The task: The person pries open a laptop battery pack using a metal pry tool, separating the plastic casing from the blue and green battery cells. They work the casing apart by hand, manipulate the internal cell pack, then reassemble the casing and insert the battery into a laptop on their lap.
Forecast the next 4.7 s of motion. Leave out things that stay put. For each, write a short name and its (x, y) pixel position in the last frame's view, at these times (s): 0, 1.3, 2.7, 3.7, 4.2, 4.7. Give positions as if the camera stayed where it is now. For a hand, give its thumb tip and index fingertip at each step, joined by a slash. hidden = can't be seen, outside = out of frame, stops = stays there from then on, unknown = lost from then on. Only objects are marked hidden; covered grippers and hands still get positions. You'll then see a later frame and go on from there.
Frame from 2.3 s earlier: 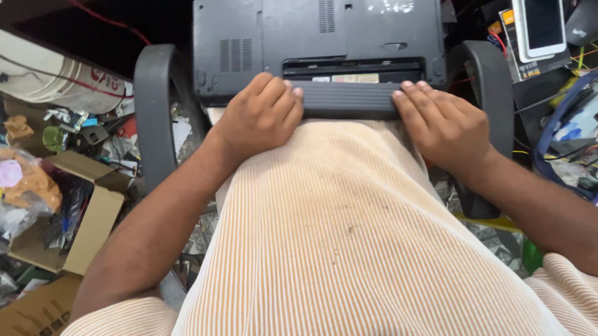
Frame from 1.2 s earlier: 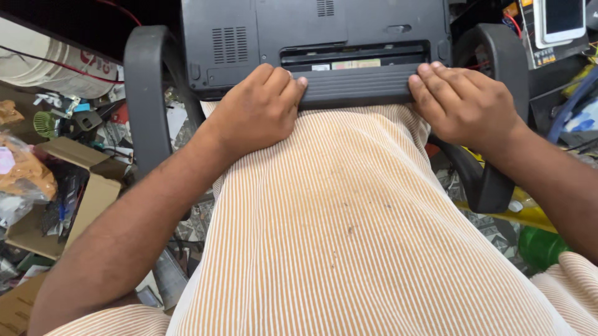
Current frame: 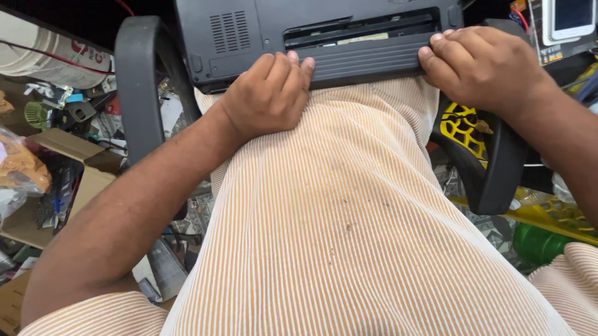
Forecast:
Dell laptop with black base and blue lid: (316, 17) (313, 17) (313, 10) (314, 18) (319, 18) outside
black ribbed laptop battery pack: (366, 61) (366, 55) (364, 49) (361, 42) stops
left hand: (304, 67)/(308, 58) (299, 73)/(304, 51) (315, 91)/(281, 1) (309, 77)/(310, 0) (311, 74)/outside (310, 41)/(336, 2)
right hand: (434, 59)/(428, 48) (410, 67)/(422, 40) unknown

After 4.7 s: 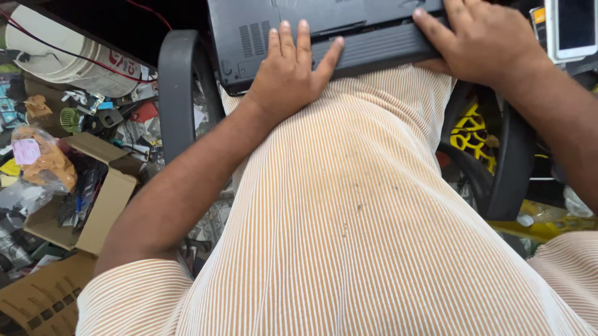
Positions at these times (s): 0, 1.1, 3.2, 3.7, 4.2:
Dell laptop with black base and blue lid: (332, 15) (330, 109) hidden hidden (338, 26)
black ribbed laptop battery pack: (378, 49) (395, 98) hidden hidden hidden
left hand: (331, 51)/(356, 18) (331, 140)/(316, 82) unknown

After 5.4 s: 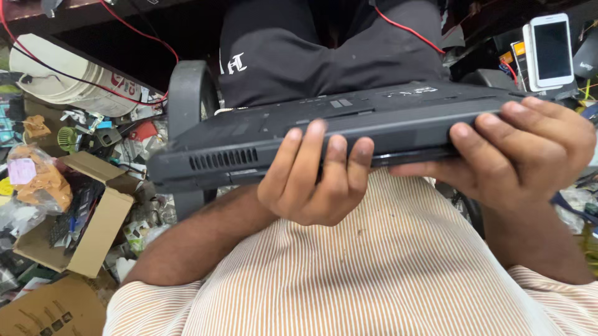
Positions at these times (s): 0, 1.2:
Dell laptop with black base and blue lid: (346, 117) (328, 139)
black ribbed laptop battery pack: (406, 126) (379, 193)
left hand: (353, 147)/(362, 133) (306, 203)/(320, 172)
right hand: (408, 172)/(467, 128) (407, 230)/(425, 183)

